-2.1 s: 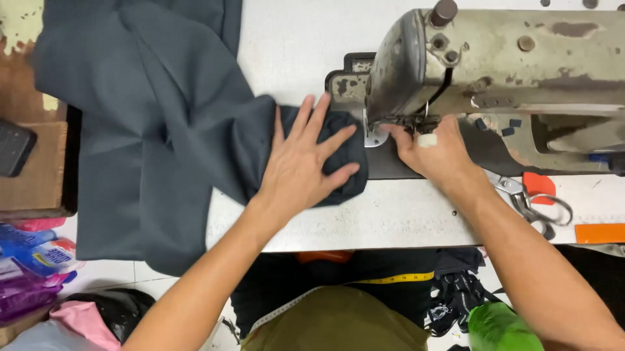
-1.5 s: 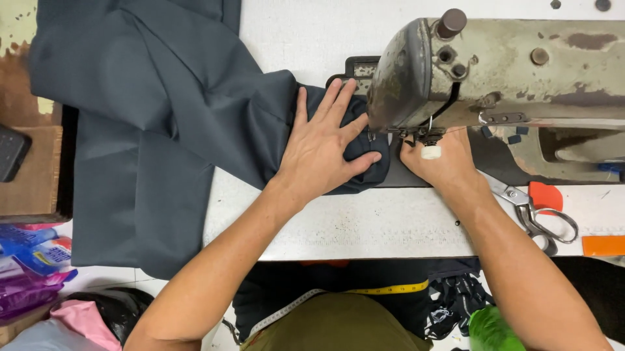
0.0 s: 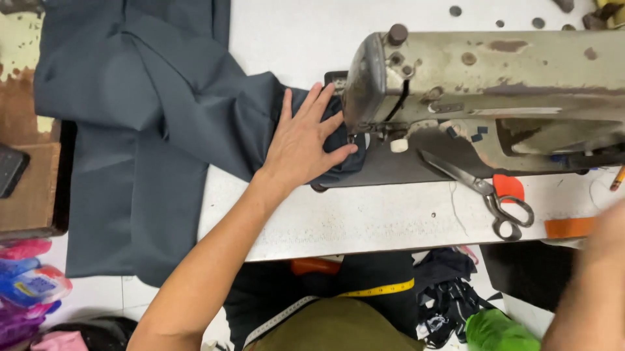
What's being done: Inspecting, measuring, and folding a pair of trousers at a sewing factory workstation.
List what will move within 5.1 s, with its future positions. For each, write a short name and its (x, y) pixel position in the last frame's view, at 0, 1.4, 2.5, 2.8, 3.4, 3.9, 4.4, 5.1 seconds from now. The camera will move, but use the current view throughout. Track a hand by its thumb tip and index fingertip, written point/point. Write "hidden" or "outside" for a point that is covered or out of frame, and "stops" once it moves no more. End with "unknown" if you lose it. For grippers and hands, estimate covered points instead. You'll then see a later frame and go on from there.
dark grey trousers: (176, 112) (164, 119) (162, 116) (160, 119) (159, 120) (157, 131) (161, 125) (168, 121)
left hand: (356, 148)/(344, 115) (312, 202)/(301, 155) (330, 190)/(326, 190) (308, 173)/(312, 167) (333, 187)/(325, 184) (345, 190)/(337, 198) (341, 205)/(337, 180) (338, 168)/(333, 146)

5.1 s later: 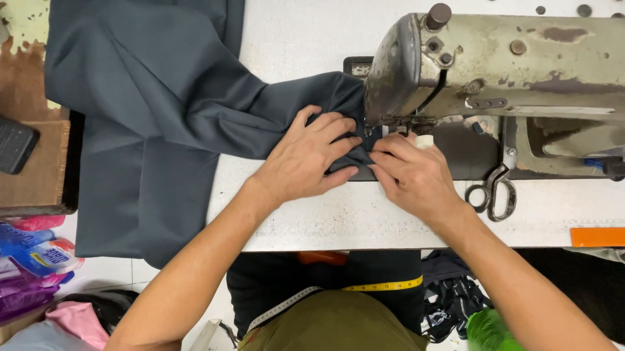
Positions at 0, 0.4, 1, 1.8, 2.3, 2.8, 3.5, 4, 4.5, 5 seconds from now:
dark grey trousers: (181, 112) (170, 113) (165, 100) (166, 118) (163, 119) (166, 116) (166, 126) (169, 116) (166, 108) (162, 120)
left hand: (357, 170)/(353, 146) (370, 182)/(365, 155) (201, 102)/(201, 103) (337, 193)/(336, 182) (340, 190)/(337, 174) (338, 180)/(331, 174) (380, 189)/(368, 191) (355, 191)/(352, 164) (225, 140)/(231, 96) (345, 186)/(338, 188)
right hand: (372, 159)/(370, 158) (366, 167)/(368, 153) (355, 212)/(353, 185) (356, 181)/(349, 170) (359, 175)/(350, 162) (352, 167)/(358, 164) (372, 185)/(368, 182) (371, 177)/(372, 177) (357, 183)/(358, 154) (344, 219)/(328, 199)

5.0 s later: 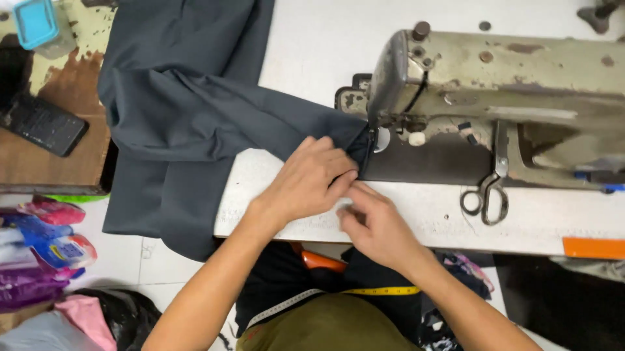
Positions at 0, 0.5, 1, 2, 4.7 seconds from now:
dark grey trousers: (200, 112) (195, 119) (188, 127) (183, 131) (213, 103)
left hand: (349, 178)/(343, 181) (353, 205)/(347, 186) (346, 204)/(343, 185) (348, 196)/(339, 167) (359, 206)/(362, 200)
right hand: (347, 211)/(334, 192) (342, 172)/(351, 161) (347, 165)/(354, 167) (351, 158)/(352, 165) (388, 156)/(387, 162)

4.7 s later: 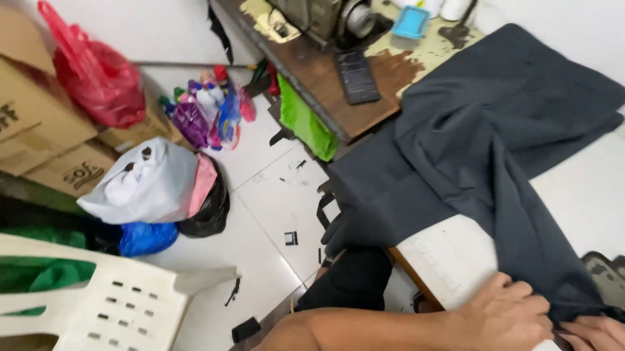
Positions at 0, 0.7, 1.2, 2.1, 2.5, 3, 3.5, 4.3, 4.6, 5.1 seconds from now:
dark grey trousers: (474, 156) (477, 153) (461, 161) (511, 178) (502, 170) (511, 178) (505, 178) (506, 183) (506, 175) (500, 167)
left hand: (541, 338)/(537, 335) (554, 323)/(525, 324) (551, 315)/(542, 320) outside/(577, 348) (559, 348)/(565, 336) outside/(575, 347) (583, 340)/(566, 333) (571, 350)/(573, 343) (579, 346)/(581, 338) (597, 322)/(591, 316)
right hand: (571, 325)/(561, 327) (556, 327)/(546, 317) (584, 319)/(566, 302) outside outside outside outside outside outside/(588, 343) (584, 346)/(600, 327)

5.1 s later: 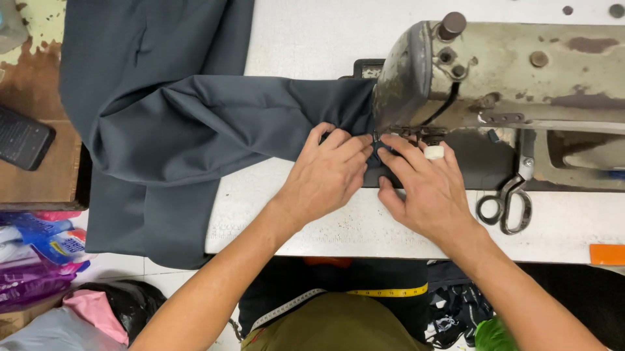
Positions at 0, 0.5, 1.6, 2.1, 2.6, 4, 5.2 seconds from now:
dark grey trousers: (176, 119) (164, 132) (172, 131) (179, 129) (173, 136) (178, 142) (176, 146)
left hand: (366, 163)/(364, 158) (369, 252)/(387, 237) (364, 191)/(355, 185) (364, 193)/(356, 196) (346, 210)/(345, 200) (391, 220)/(382, 218) (384, 185)/(362, 177)
right hand: (385, 178)/(381, 153) (363, 203)/(366, 155) (384, 185)/(355, 173) (381, 183)/(370, 180) (365, 190)/(361, 176) (384, 219)/(390, 218) (388, 216)/(386, 214)

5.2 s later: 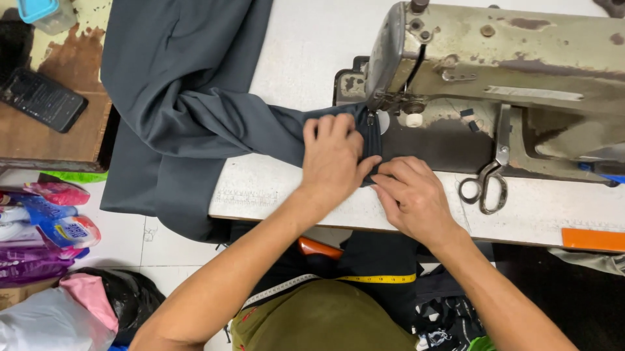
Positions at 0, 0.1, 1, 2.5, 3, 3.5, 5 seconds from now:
dark grey trousers: (195, 107) (196, 105) (195, 97) (197, 95) (195, 95) (190, 93) (169, 127)
metal tailor's scissors: (499, 161) (499, 161) (499, 161) (499, 161) (499, 161) (499, 161) (369, 206)
left hand: (374, 161)/(354, 153) (375, 158)/(354, 154) (376, 148)/(364, 154) (359, 122)/(358, 128) (359, 122)/(355, 119) (327, 114)/(324, 119) (296, 219)/(287, 217)
right hand: (375, 183)/(374, 183) (375, 180)/(373, 181) (371, 170)/(374, 173) (573, 173)/(576, 157) unknown

